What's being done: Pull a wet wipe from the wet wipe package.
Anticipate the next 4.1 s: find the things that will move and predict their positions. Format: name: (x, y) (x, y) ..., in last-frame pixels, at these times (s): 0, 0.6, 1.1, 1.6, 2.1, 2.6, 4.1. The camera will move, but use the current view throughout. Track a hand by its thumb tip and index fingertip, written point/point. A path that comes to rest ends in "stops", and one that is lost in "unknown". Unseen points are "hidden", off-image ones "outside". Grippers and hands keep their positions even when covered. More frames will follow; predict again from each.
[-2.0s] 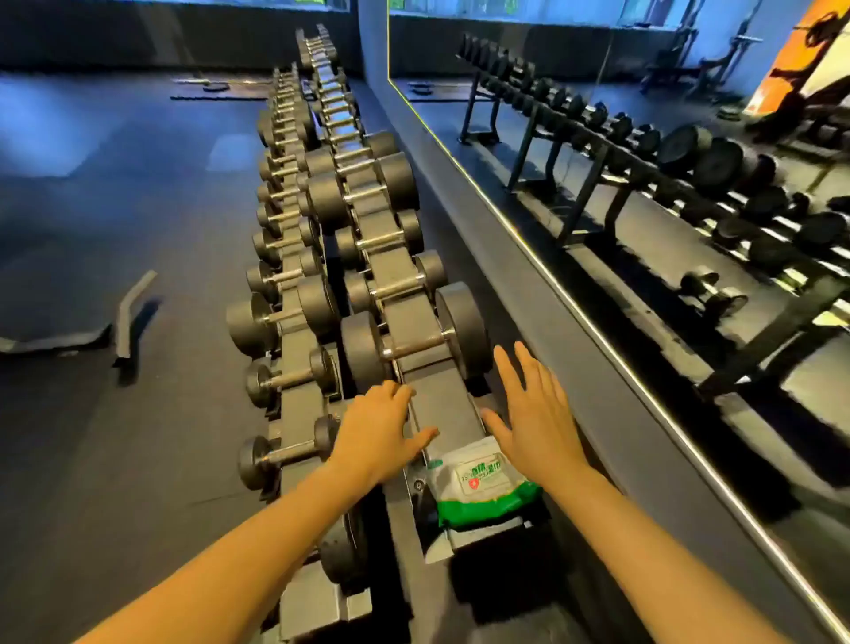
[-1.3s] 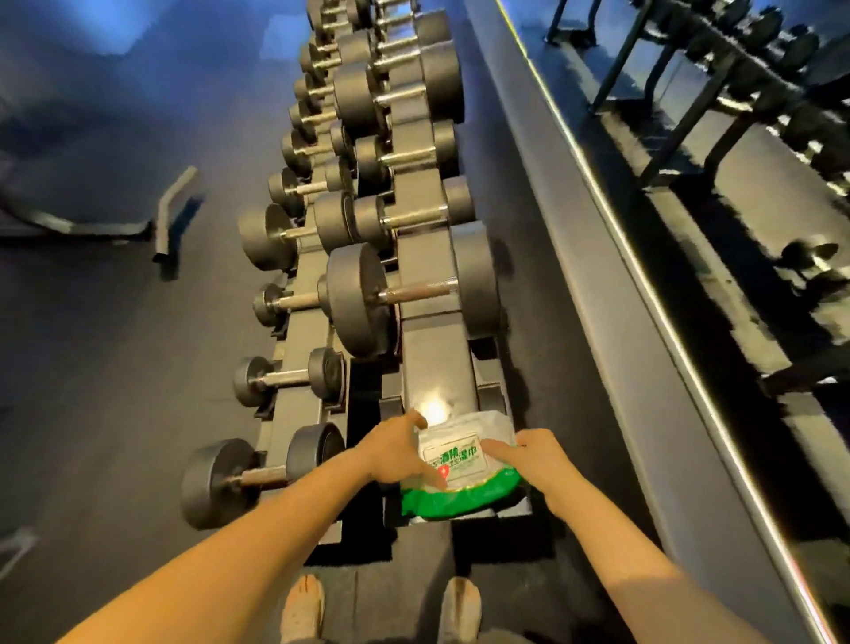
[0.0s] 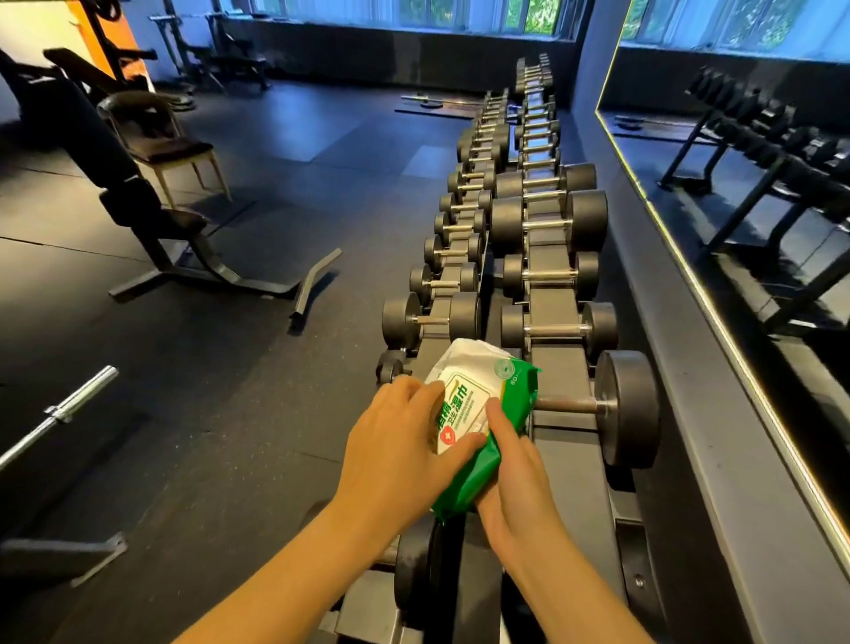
green and white wet wipe package: (475, 422) (495, 425) (493, 435) (506, 438) (512, 427) (498, 424) (519, 422)
left hand: (484, 431)/(451, 386) (434, 391)/(433, 367) (478, 418)/(481, 416) (488, 435)/(487, 425) (466, 451)/(481, 445) (473, 431)/(480, 425) (470, 438)/(469, 451)
right hand: (488, 408)/(471, 407) (517, 400)/(504, 397) (504, 412)/(492, 400) (508, 414)/(500, 404) (518, 400)/(511, 395) (501, 404)/(496, 396) (522, 408)/(517, 396)

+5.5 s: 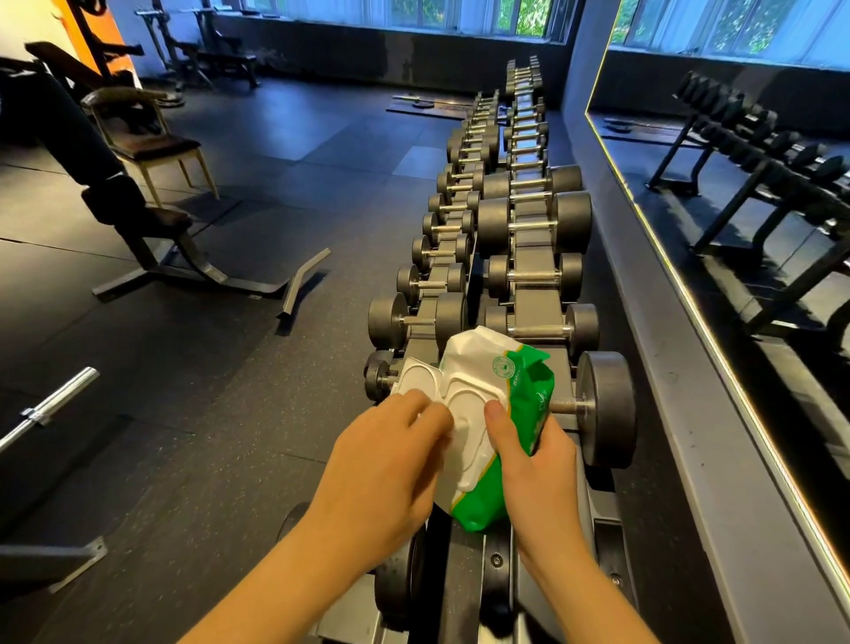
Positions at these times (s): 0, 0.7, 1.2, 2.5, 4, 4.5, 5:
green and white wet wipe package: (489, 425) (493, 418) (481, 427) (480, 444) (544, 491) (519, 495) (534, 526)
white wet wipe: hidden hidden hidden (433, 442) (502, 506) (476, 474) (482, 490)
left hand: (447, 451)/(448, 442) (455, 427)/(460, 436) (451, 452)/(446, 465) (419, 430)/(415, 434) (498, 484)/(498, 493) (476, 430)/(480, 442) (521, 473)/(512, 432)
right hand: (493, 411)/(492, 402) (498, 421)/(503, 398) (481, 431)/(489, 395) (489, 425)/(491, 413) (542, 460)/(550, 448) (527, 461)/(521, 454) (543, 487)/(536, 480)

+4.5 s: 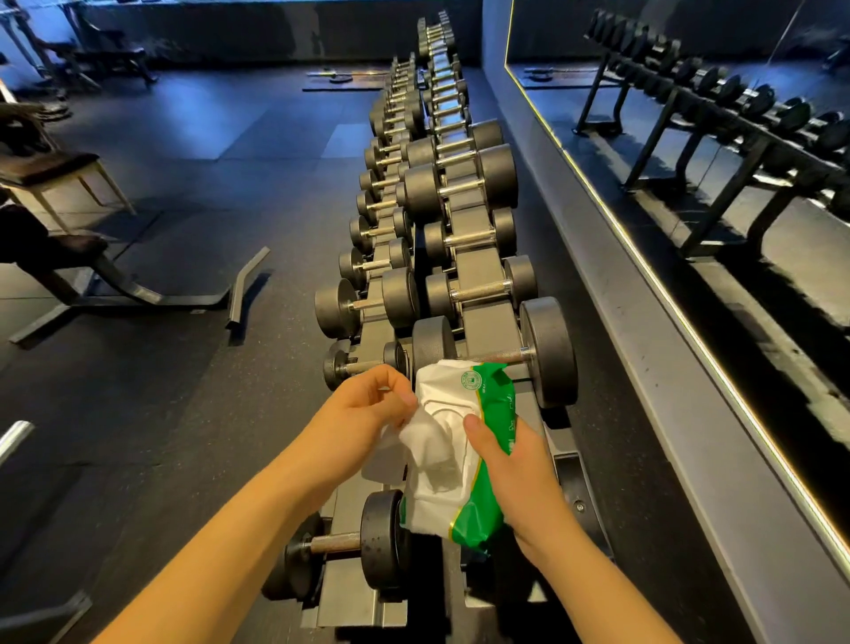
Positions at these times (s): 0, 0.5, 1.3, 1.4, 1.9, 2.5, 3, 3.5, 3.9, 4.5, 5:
green and white wet wipe package: (461, 451) (483, 476) (560, 523) (564, 520) (563, 535) stops
white wet wipe: (416, 441) (427, 454) (534, 447) (534, 451) (551, 454) (570, 440) (562, 469) (550, 460) (541, 449) (512, 451) (514, 477)
white wet wipe: hidden hidden hidden hidden hidden hidden hidden hidden (597, 429) (609, 433) (657, 451)
left hand: (410, 398)/(415, 410) (460, 430)/(449, 393) (516, 427)/(524, 425) (515, 428)/(524, 426) (538, 449)/(545, 442) (549, 423)/(552, 437) (563, 432)/(565, 431) (520, 418)/(527, 410) (511, 419)/(538, 414) (515, 407)/(509, 407) (561, 465)/(539, 437)
right hand: (469, 417)/(464, 412) (491, 438)/(485, 433) (552, 490)/(572, 485) (562, 489)/(579, 493) (582, 449)/(578, 447) (593, 449)/(567, 436) (586, 437)/(575, 423) (585, 439)/(560, 431) (604, 439)/(585, 428) (639, 439)/(615, 422) (683, 430)/(654, 420)

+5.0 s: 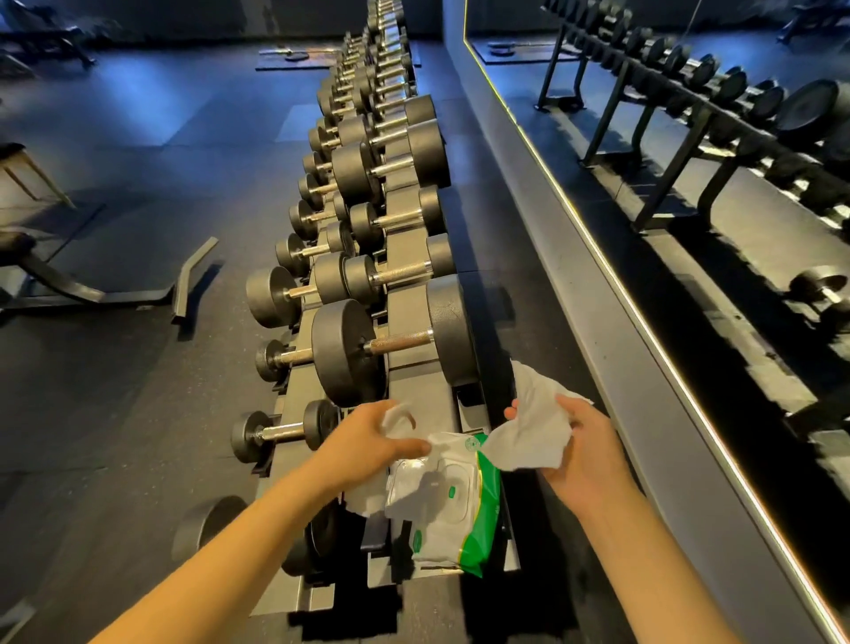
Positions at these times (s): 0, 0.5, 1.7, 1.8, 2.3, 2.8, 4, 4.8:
white wet wipe: (388, 458) (429, 523) (432, 525) (429, 521) (432, 524) (442, 533) (417, 553) (423, 559)
white wet wipe: (534, 424) (512, 440) (443, 494) (441, 483) (433, 486) (445, 476) (457, 469) (461, 489)
left hand: (433, 444)/(419, 417) (442, 510)/(440, 483) (433, 517)/(445, 504) (431, 514)/(443, 497) (431, 516)/(444, 501) (432, 526)/(446, 504) (444, 509)/(436, 534) (449, 508)/(437, 529)
right hand: (556, 401)/(535, 392) (520, 422)/(518, 411) (451, 489)/(455, 497) (446, 480)/(443, 474) (456, 497)/(434, 503) (434, 484)/(447, 502) (449, 473)/(454, 467) (473, 489)/(480, 498)

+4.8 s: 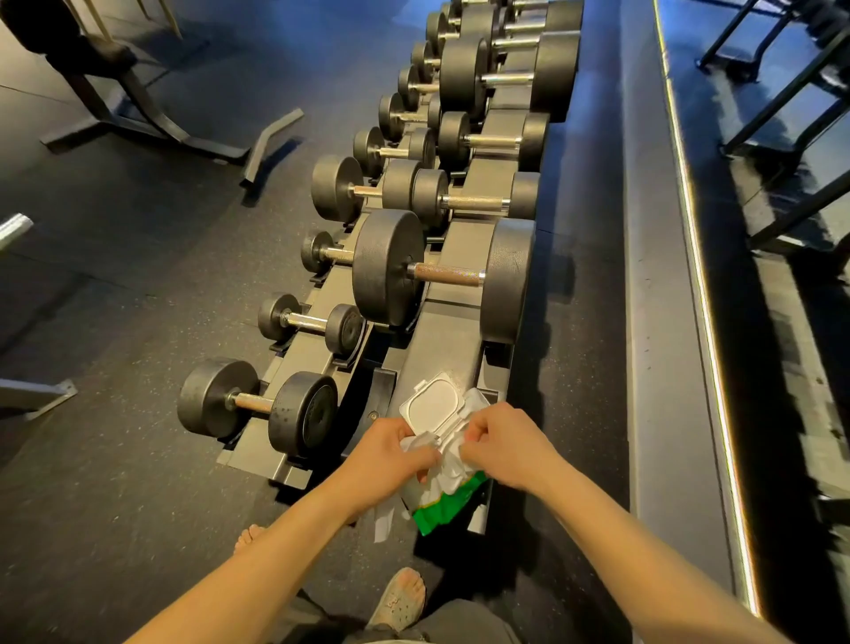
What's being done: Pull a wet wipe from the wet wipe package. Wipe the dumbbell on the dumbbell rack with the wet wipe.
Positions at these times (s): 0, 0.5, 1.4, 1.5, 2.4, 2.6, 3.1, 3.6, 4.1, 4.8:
green and white wet wipe package: (449, 462) (455, 446) (459, 451) (458, 450) (456, 449) (455, 448) (454, 448) (477, 446) stops
white wet wipe: (394, 491) (398, 491) (406, 501) (400, 503) (431, 477) (424, 467) (408, 444) (281, 441) (136, 434) (209, 426)
left hand: (437, 455)/(418, 469) (435, 453)/(417, 465) (439, 463)/(431, 454) (435, 466)/(422, 460) (460, 484)/(461, 431) (450, 462)/(449, 438) (422, 459)/(429, 448) (262, 427)/(264, 409) (123, 420)/(121, 422) (155, 381)/(161, 387)
right hand: (468, 447)/(471, 458) (459, 438)/(460, 448) (467, 424)/(484, 432) (471, 424)/(468, 428) (498, 407)/(481, 427) (468, 445)/(478, 449) (474, 438)/(479, 454) (297, 449)/(293, 440) (166, 428)/(160, 421) (206, 429)/(206, 422)

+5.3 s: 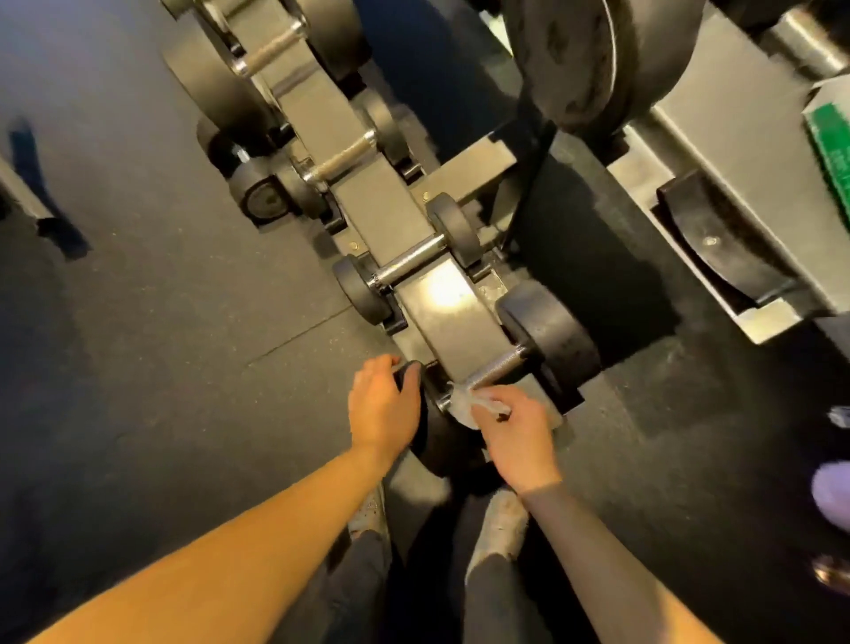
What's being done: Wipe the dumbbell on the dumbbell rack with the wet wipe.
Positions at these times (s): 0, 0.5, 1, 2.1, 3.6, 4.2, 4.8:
white wet wipe: (473, 405) (448, 392) (449, 401) (486, 442) (461, 369) (439, 382) (464, 397)
left hand: (413, 365)/(406, 371) (411, 372)/(416, 368) (409, 376)/(407, 364) (412, 377)/(405, 363) (418, 379)/(406, 362) stops
right hand: (473, 408)/(470, 397) (467, 421)/(461, 411) (466, 419)/(458, 418) (491, 441)/(481, 432) (465, 375)/(464, 370) (452, 398)/(451, 399) (462, 400)/(465, 406)

